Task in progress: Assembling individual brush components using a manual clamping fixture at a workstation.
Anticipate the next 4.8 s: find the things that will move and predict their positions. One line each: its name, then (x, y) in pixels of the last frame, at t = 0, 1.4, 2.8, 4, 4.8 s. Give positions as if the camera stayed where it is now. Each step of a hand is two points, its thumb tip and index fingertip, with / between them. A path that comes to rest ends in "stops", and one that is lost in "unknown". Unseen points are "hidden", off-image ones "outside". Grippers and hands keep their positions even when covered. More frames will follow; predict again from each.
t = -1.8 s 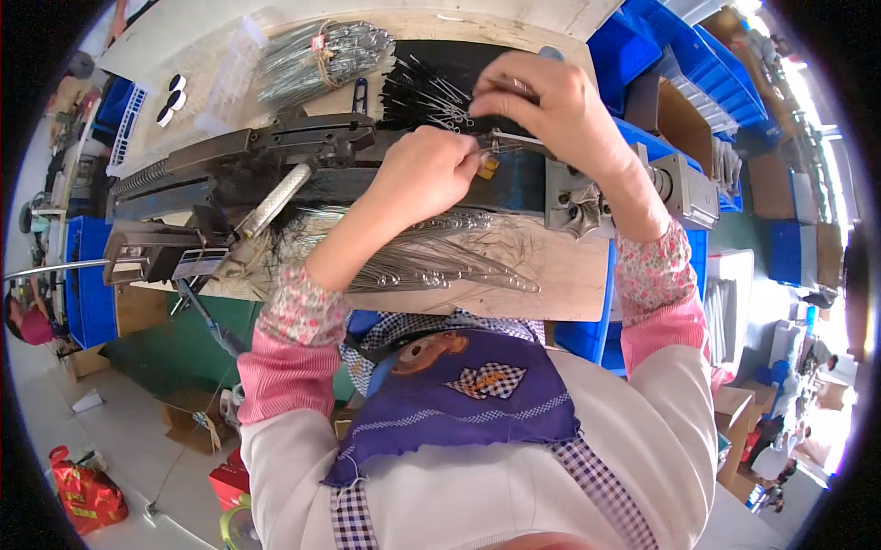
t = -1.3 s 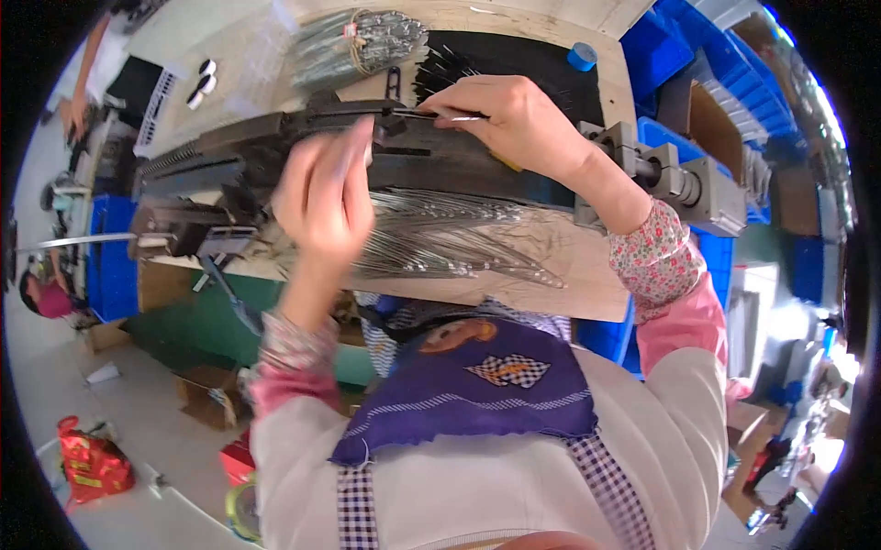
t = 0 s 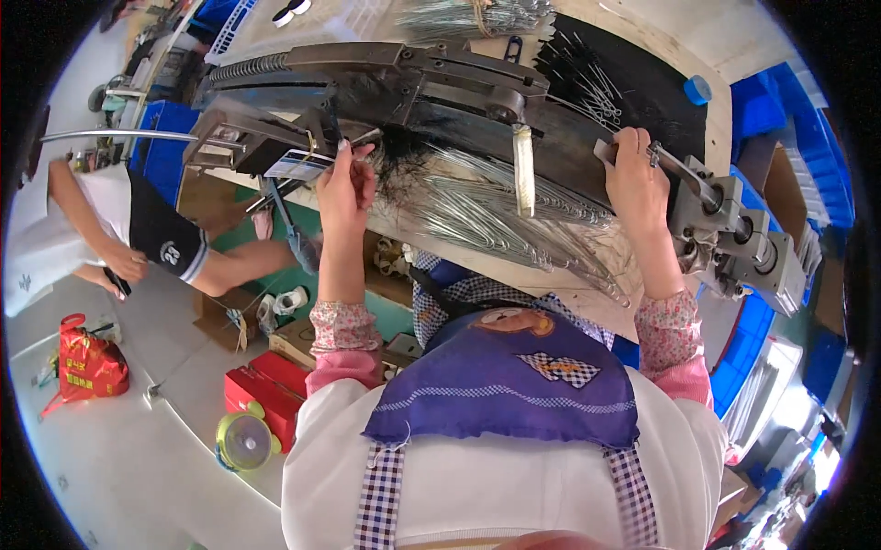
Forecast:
small yellow tray: hidden (593, 100) (582, 117) (577, 114) (576, 123)
flat metal scraper plate: (604, 151) hidden (562, 95) (576, 99) (602, 231)
left hand: (341, 144)/(369, 150) (578, 110)/(591, 132) (506, 99)/(578, 105) (502, 89)/(575, 101) (526, 93)/(561, 109)
right hand: (613, 157)/(622, 143) (603, 95)/(597, 82) (589, 104)/(579, 92) (604, 102)/(598, 91) (604, 188)/(608, 172)

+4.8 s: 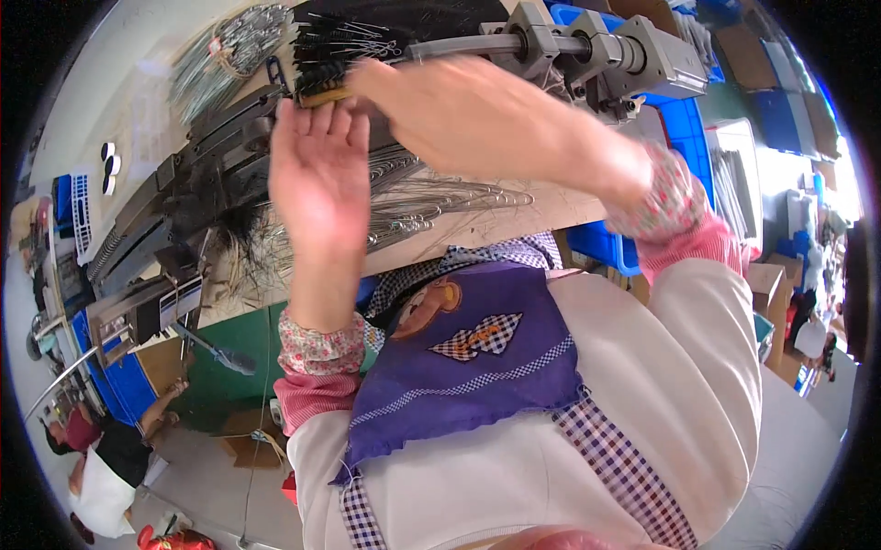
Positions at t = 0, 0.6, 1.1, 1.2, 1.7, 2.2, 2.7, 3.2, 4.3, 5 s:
small yellow tray: (325, 96) (398, 107) (398, 107) (398, 107) (398, 107) (398, 107) (398, 107) (398, 107) hidden (437, 148)
flat metal scraper plate: (449, 159) (508, 206) (640, 140) (653, 134) (389, 63) (375, 47) (409, 74) (327, 78) (386, 102) (466, 126)
silver clamp lever handle: (328, 170) (328, 170) (328, 170) (328, 170) (320, 163) (287, 183) stops
blue-gray dispenser lever: (224, 356) (198, 336) (221, 360) (221, 360) (221, 360) (221, 360) (221, 360) (221, 360) (210, 346) (225, 346)
looped brush wire: hidden (380, 63) (380, 63) (380, 63) (357, 63) hidden hidden hidden hidden hidden
looped brush wire: hidden hidden (555, 159) (558, 148) (334, 161) (359, 115) (384, 75) (290, 98) (348, 77) (348, 77)
left hand: (271, 111)/(312, 94) (237, 304)/(183, 315) (252, 285)/(194, 272) (413, 262)/(338, 158) (357, 176)/(387, 189) (254, 278)/(288, 266) (369, 100)/(363, 99) (262, 186)/(295, 180) (216, 355)/(209, 353) (214, 236)/(236, 226)
right hand: (402, 126)/(394, 109) (510, 211)/(499, 198) (600, 135)/(605, 127) (600, 121)/(599, 105) (413, 59)/(380, 50) (405, 43)/(380, 35) (404, 75)/(408, 65) (311, 94)/(312, 86) (394, 107)/(393, 85) (453, 131)/(457, 120)

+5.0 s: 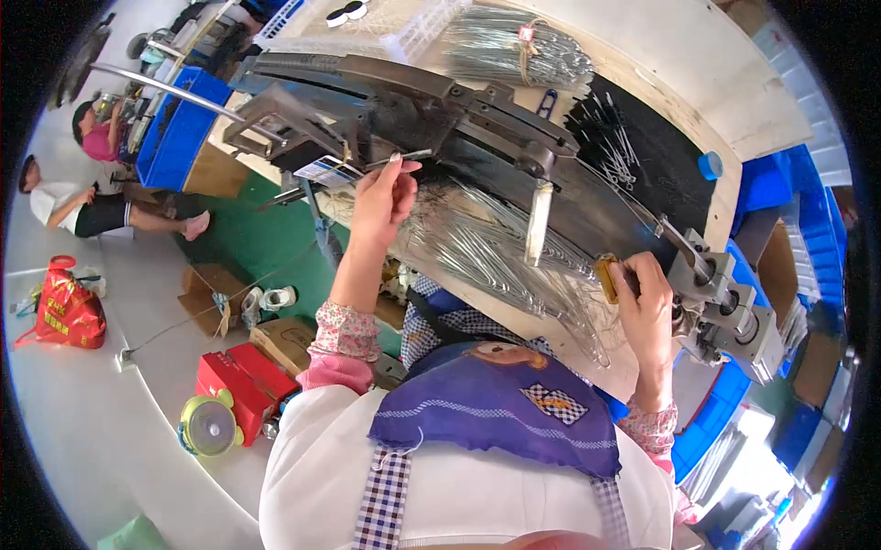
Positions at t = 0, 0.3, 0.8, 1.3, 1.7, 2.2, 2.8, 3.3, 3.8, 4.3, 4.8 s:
small yellow tray: (607, 278) (649, 295) (695, 207) (610, 189) (599, 171) (594, 173) (596, 168) (591, 168) (599, 199) (604, 226) (604, 226)
flat metal scraper plate: (629, 279) (631, 253) (631, 207) (628, 159) (621, 165) (611, 173) (603, 160) (619, 163) (611, 271) (600, 329) (580, 328)
blue-gray dispenser lever: (325, 236) (325, 236) (325, 236) (325, 236) (325, 236) (325, 236) (325, 236) (325, 236) (325, 236) (325, 236) (240, 236)
left hand: (395, 155)/(415, 168) (472, 171)/(489, 185) (601, 172)/(606, 194) (590, 174)/(598, 195) (567, 141)/(625, 184) (534, 155)/(599, 172) (541, 139)/(605, 164) (525, 149)/(590, 168) (543, 132)/(586, 164) (593, 250)/(618, 238) (254, 244)/(223, 230)
right hand: (619, 274)/(629, 271) (653, 277)/(659, 279) (718, 208)/(718, 194) (617, 177)/(606, 163) (634, 160)/(623, 136) (631, 185)/(627, 170) (631, 177)/(623, 166) (633, 191)/(640, 174) (611, 198)/(614, 182) (598, 339)/(607, 319) (580, 334)/(580, 321)

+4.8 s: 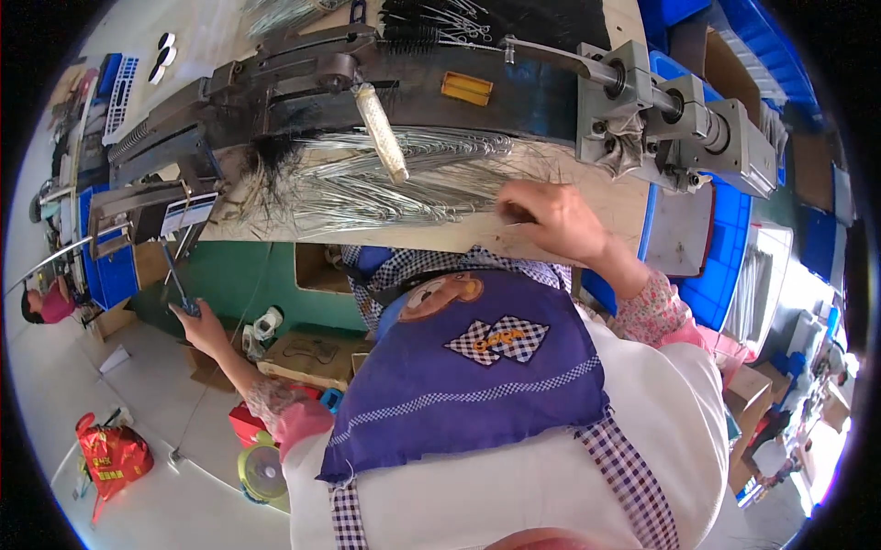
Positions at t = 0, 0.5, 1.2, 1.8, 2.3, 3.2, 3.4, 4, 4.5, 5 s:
flat metal scraper plate: (513, 213) (571, 265) hidden hidden hidden (411, 46) (408, 50) (409, 50) hidden hidden
silver clamp lever handle: (381, 133) (381, 133) (397, 122) (261, 139) (261, 139) (261, 139) (261, 139) (368, 117) (346, 130) (346, 130)
blue-gray dispenser lever: (186, 298) (224, 275) stops
looped brush wire: hidden (519, 194) (431, 132) (468, 81) (501, 41) hidden hidden hidden (439, 47) (439, 47)
left hand: (198, 298)/(170, 303) (502, 253)/(513, 197) (429, 151)/(445, 168) (249, 191)/(277, 192) (495, 68)/(476, 75) (373, 156)/(377, 139) (374, 147)/(385, 131) (419, 109)/(420, 105) (195, 286)/(171, 301) (245, 189)/(259, 185)
right hand: (517, 219)/(508, 206) (576, 237)/(577, 208) (504, 67)/(485, 50) (525, 72)/(493, 54) (516, 57)/(513, 31) (422, 54)/(395, 46) (422, 53)/(397, 46) (422, 49)/(403, 46) (471, 118)/(460, 94) (483, 88)/(493, 81)

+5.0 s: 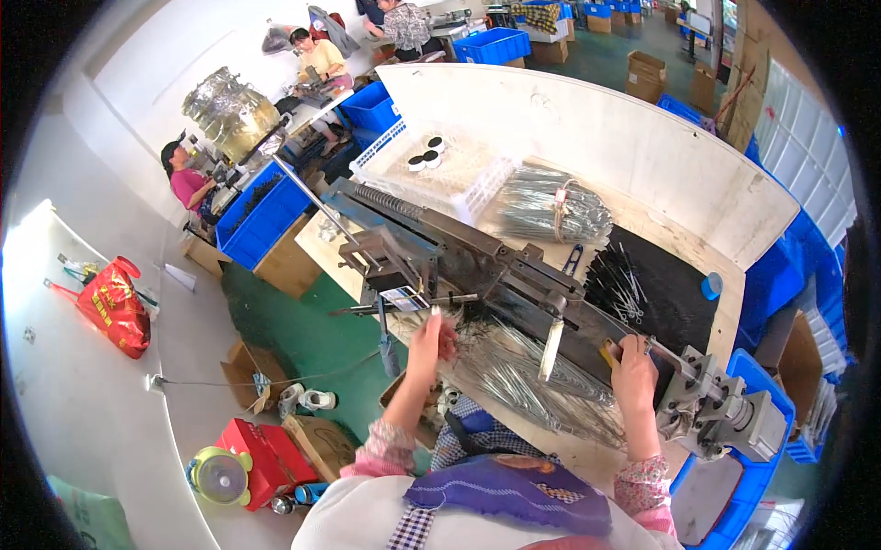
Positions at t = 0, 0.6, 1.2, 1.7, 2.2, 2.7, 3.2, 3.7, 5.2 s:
small yellow tray: (608, 355) (608, 358) (623, 355) (641, 352) (613, 324) (614, 319) (606, 316) (599, 313) (599, 310)
flat metal scraper plate: hidden hidden hidden hidden (629, 302) (631, 294) (603, 322) (602, 303) (601, 302)
left hand: (439, 317)/(445, 321) (467, 305)/(477, 315) (625, 332)/(623, 352) (600, 307)/(603, 328) (601, 316)/(606, 333) (594, 311)/(607, 336) (568, 297)/(631, 320) (549, 290)/(610, 314) (546, 285)/(602, 305)
right hand: (616, 353)/(624, 351) (615, 355)/(625, 351) (614, 355)/(622, 349) (651, 355)/(652, 344) (621, 316)/(616, 307) (621, 309)/(612, 308) (629, 334)/(622, 296) (618, 311)/(614, 307) (617, 308)/(614, 303)

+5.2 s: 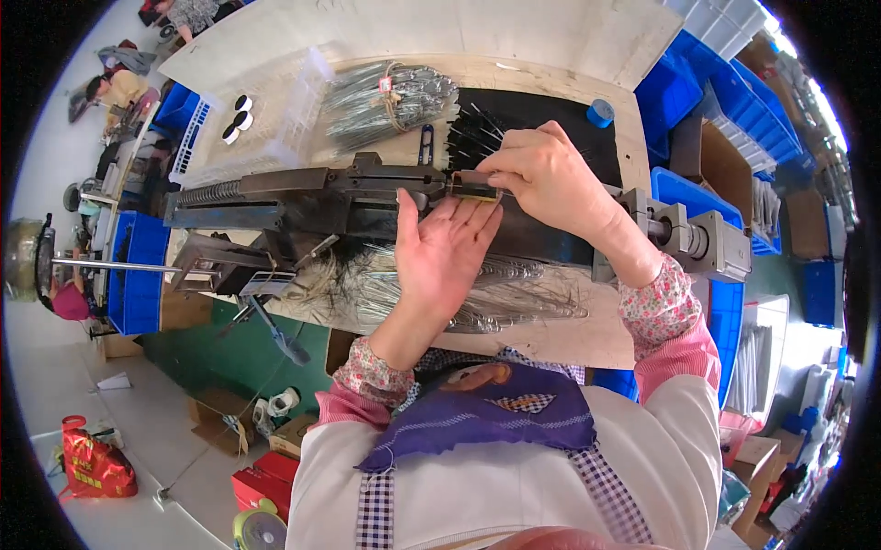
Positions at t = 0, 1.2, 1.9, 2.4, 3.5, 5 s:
small yellow tray: (475, 190) (518, 222) (518, 222) (518, 222) (518, 222) (508, 217)
flat metal scraper plate: (475, 179) hidden (514, 331) (661, 311) hidden (510, 243)
blue-gray dispenser lever: (286, 344) (286, 344) (238, 359) (273, 353) stops
looped brush wire: hidden hidden hidden hidden (542, 243) (507, 185)
left hand: (399, 190)/(477, 181) (496, 229)/(505, 221) (255, 358)/(219, 355) (555, 341)/(561, 282) (517, 262)/(514, 265) (297, 304)/(301, 307)
right hand: (497, 178)/(490, 173) (544, 310)/(540, 294) (533, 328)/(523, 322) (608, 288)/(606, 276) (541, 143)/(536, 129) (505, 244)/(508, 228)

